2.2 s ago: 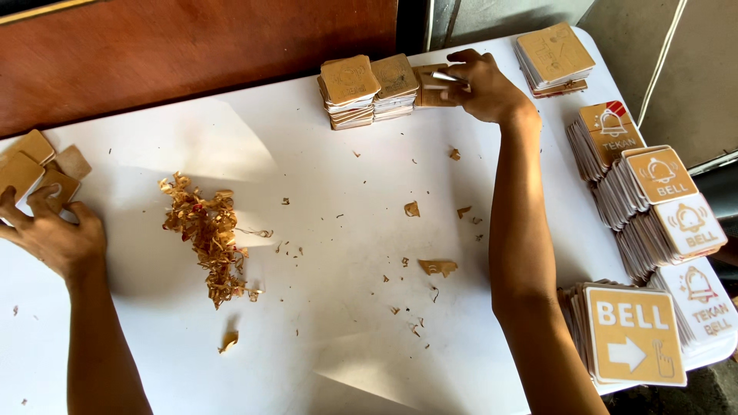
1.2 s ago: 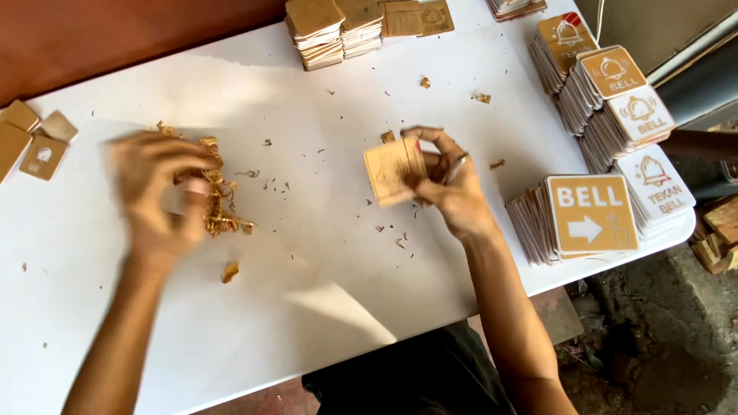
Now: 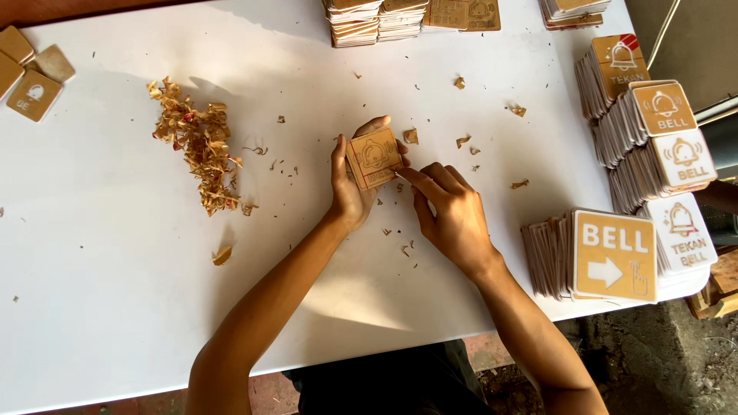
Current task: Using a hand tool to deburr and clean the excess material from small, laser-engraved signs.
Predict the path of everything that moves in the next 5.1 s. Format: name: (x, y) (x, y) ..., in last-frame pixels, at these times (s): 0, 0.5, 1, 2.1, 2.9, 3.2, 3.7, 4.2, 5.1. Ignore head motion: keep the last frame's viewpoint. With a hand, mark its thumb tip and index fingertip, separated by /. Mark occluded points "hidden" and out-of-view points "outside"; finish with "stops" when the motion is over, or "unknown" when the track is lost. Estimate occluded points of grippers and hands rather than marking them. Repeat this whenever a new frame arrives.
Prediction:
small paper-covered engraved bell sign: (375, 158) (387, 152) (380, 150) (385, 148) (393, 156) (400, 162) (405, 169) (401, 170) (400, 157)
silver craft knife: (417, 182) (422, 174) (426, 169) (433, 168) (439, 168) (449, 174) (441, 172) stops
left hand: (336, 135)/(387, 118) (355, 135)/(388, 106) (396, 151)/(388, 124) (404, 154)/(393, 127) (391, 156)/(388, 126) (396, 144)/(403, 129) (403, 164)/(406, 141) (400, 168)/(402, 149) (388, 146)/(406, 128)
right hand: (417, 188)/(400, 175) (424, 178)/(407, 164) (436, 176)/(421, 156) (442, 179)/(428, 163) (450, 179)/(434, 159) (449, 177)/(442, 157) (415, 180)/(429, 142) (415, 179)/(419, 150) (417, 177)/(428, 139)

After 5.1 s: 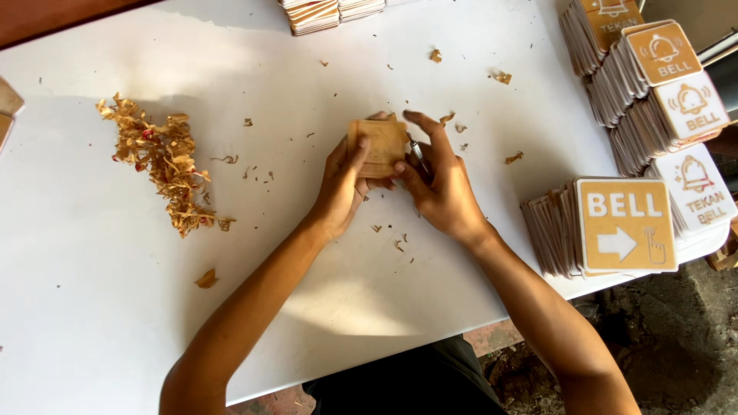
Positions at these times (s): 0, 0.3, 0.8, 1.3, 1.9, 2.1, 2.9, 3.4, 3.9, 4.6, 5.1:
small paper-covered engraved bell sign: (377, 148) (355, 143) (352, 154) (355, 153) (361, 155) stops
silver craft knife: (419, 154) (404, 144) (387, 177) hidden hidden hidden (384, 186) hidden hidden (391, 186) (386, 187)
left hand: (360, 137)/(379, 114) (323, 137)/(354, 109) (311, 144)/(342, 125) (313, 142)/(344, 128) (323, 144)/(354, 124) (323, 143)/(357, 125) stops
right hand: (399, 167)/(404, 123) (404, 166)/(398, 134) (384, 190)/(366, 177) (384, 195)/(372, 188) (395, 195)/(381, 185) (396, 194)/(381, 186) (380, 191)/(370, 184) (381, 192)/(371, 192) (381, 190)/(371, 192) (387, 193)/(365, 182) (383, 192)/(371, 189)

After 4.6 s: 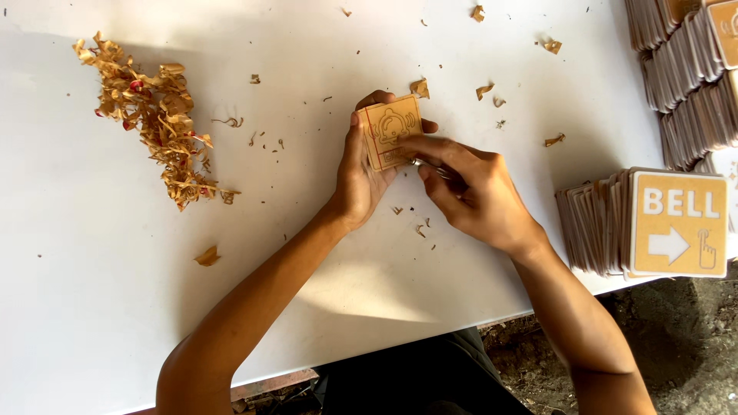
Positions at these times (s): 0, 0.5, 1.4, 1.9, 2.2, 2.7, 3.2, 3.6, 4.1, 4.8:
silver craft knife: (428, 166) (422, 167) (411, 169) (435, 168) (435, 164) (439, 169) (438, 167) hidden hidden hidden
left hand: (351, 114)/(392, 99) (347, 111)/(387, 96) (343, 112)/(380, 95) (343, 115)/(380, 94) (344, 112)/(379, 93) (353, 123)/(393, 92) (352, 120)/(393, 91) (351, 119)/(392, 92) (354, 121)/(392, 93) (350, 131)/(395, 101)
right hand: (422, 174)/(398, 160) (415, 172)/(401, 168) (410, 172)/(393, 159) (424, 172)/(406, 145) (423, 165)/(407, 150) (429, 165)/(412, 149) (428, 160)/(411, 143) (423, 158)/(407, 137) (424, 159)/(407, 137) (427, 162)/(404, 147)

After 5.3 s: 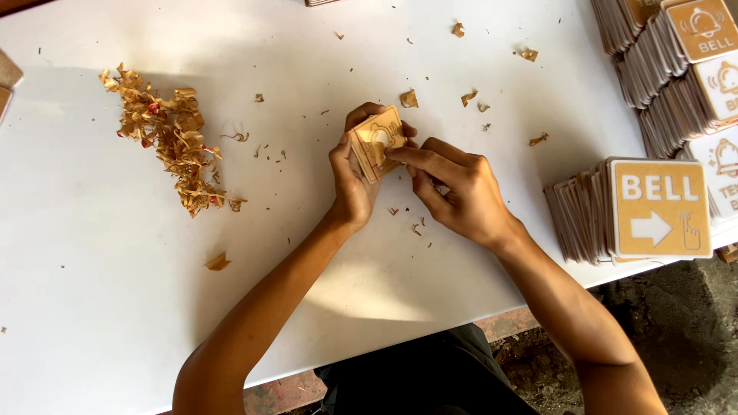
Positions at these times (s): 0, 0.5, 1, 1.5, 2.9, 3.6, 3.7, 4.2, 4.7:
silver craft knife: (429, 175) (465, 125) (433, 164) hidden (432, 156) (420, 165) (428, 160) (427, 160) (414, 170)
left hand: (340, 134)/(382, 110) (345, 130)/(381, 110) (341, 124)/(379, 100) (344, 124)/(384, 106) (349, 129)/(387, 113) (357, 130)/(399, 110) (356, 130)/(398, 109) (356, 130)/(396, 108) (359, 133)/(400, 114)
right hand: (414, 165)/(392, 155) (470, 128)/(466, 82) (419, 157)/(405, 147) (414, 160)/(397, 156) (421, 159)/(404, 139) (411, 170)/(396, 153) (414, 165)/(398, 147) (413, 163)/(396, 144) (408, 161)/(396, 157)

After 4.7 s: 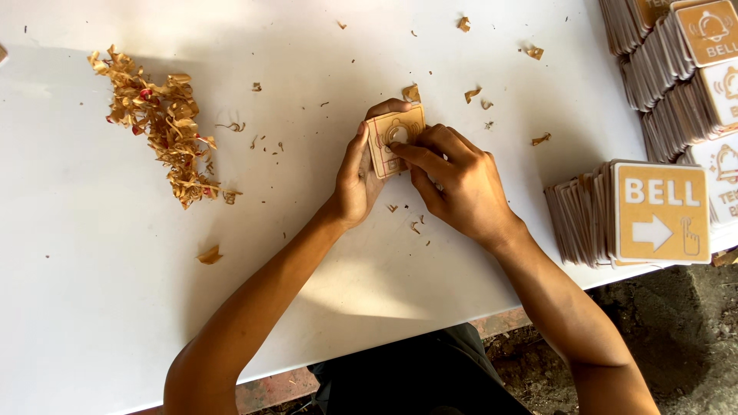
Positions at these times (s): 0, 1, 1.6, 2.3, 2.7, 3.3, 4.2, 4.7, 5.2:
small paper-covered engraved bell sign: (395, 142) (371, 127) (366, 122) (363, 124) (360, 123) (362, 122) (368, 125) (370, 124) (384, 128)
silver craft knife: (417, 166) hidden hidden hidden hidden (400, 183) (405, 180) (405, 170) (421, 173)
left hand: (361, 127)/(404, 108) (327, 115)/(364, 97) (320, 116)/(355, 97) (324, 121)/(354, 114) (321, 127)/(351, 116) (322, 131)/(347, 105) (339, 151)/(360, 131) (345, 146)/(368, 114) (356, 151)/(385, 100)
right hand: (411, 157)/(399, 152) (395, 176)/(384, 172) (389, 176)/(380, 178) (386, 174)/(371, 171) (383, 176)/(374, 173) (380, 172)/(385, 178) (385, 172)/(390, 177) (393, 166)/(383, 153) (407, 161)/(394, 155)

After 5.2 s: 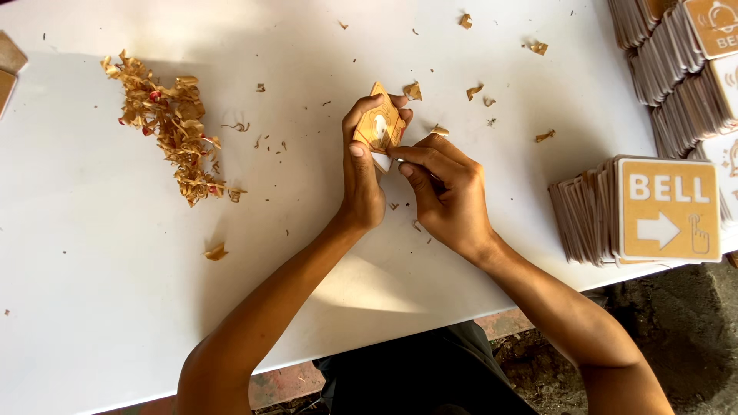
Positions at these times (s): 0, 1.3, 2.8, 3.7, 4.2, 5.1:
small paper-covered engraved bell sign: (379, 127) (396, 141) (353, 125) (384, 137) (373, 133) (373, 135)
silver craft knife: (417, 171) (436, 147) (433, 166) (409, 156) (466, 132) (488, 117)
left hand: (352, 149)/(381, 99) (356, 142)/(394, 107) (307, 125)/(342, 102) (345, 138)/(386, 115) (328, 134)/(366, 109) (331, 137)/(367, 111)
right hand: (404, 159)/(390, 153) (430, 146)/(423, 131) (429, 164)/(417, 144) (406, 157)/(407, 148) (451, 130)/(449, 123) (474, 112)/(476, 114)

